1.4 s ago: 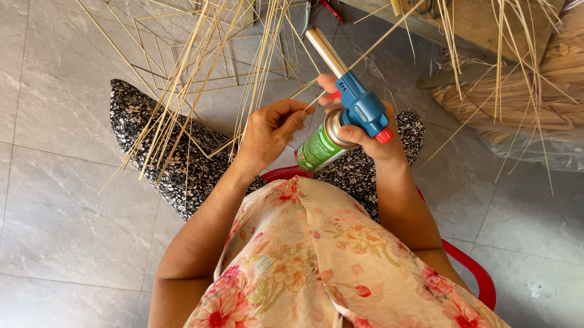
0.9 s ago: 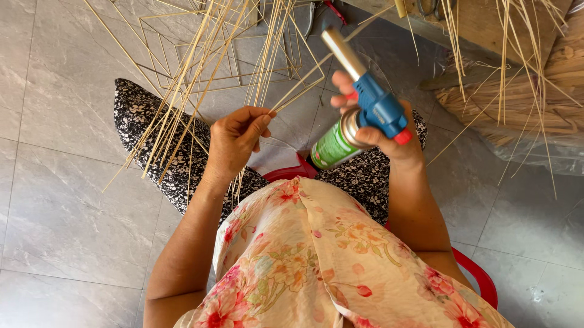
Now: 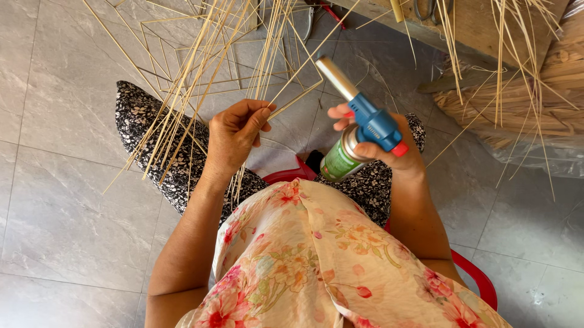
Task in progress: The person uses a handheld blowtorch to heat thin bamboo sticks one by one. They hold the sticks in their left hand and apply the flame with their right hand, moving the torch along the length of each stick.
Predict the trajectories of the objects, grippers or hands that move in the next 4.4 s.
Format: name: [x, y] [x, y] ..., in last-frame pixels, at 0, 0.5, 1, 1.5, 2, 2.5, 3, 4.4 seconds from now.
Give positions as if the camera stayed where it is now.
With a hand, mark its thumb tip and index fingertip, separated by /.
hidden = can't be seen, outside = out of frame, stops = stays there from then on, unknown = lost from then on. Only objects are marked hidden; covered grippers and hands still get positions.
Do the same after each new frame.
blue blowtorch with green gas canister: [365, 132] [358, 119] [374, 113] [347, 145] [359, 137] [359, 113] [359, 127] [371, 117]
single thin bamboo stick: [313, 53] [377, 61] [344, 67] [307, 59] [310, 59] [356, 65] [322, 57] [302, 56]
left hand: [267, 110]/[273, 108] [304, 123]/[310, 118] [262, 131]/[265, 129] [261, 112]/[265, 110] [262, 115]/[267, 110] [287, 127]/[294, 119] [267, 113]/[273, 112] [244, 121]/[250, 119]
right hand: [357, 149]/[345, 108] [351, 136]/[343, 91] [364, 124]/[362, 78] [337, 169]/[322, 129] [350, 156]/[337, 113] [349, 128]/[345, 80] [350, 145]/[340, 106] [363, 123]/[359, 87]

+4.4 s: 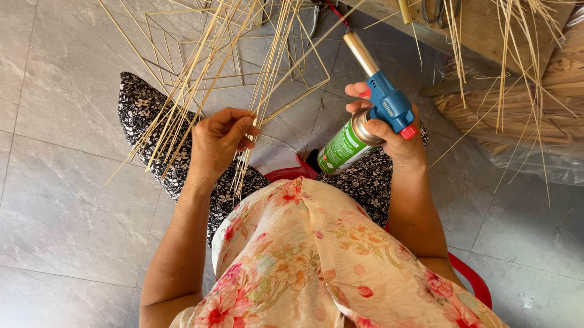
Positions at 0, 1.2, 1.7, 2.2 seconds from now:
blue blowtorch with green gas canister: [376, 117] [376, 124] [385, 127] [383, 125]
bundle of thin bamboo sticks: [194, 77] [194, 77] [198, 46] [188, 50]
left hand: [247, 118]/[253, 116] [208, 97]/[186, 70] [200, 48]/[198, 47] [195, 72]/[169, 39]
right hand: [368, 123]/[364, 87] [368, 132]/[365, 98] [376, 136]/[373, 101] [374, 134]/[371, 100]

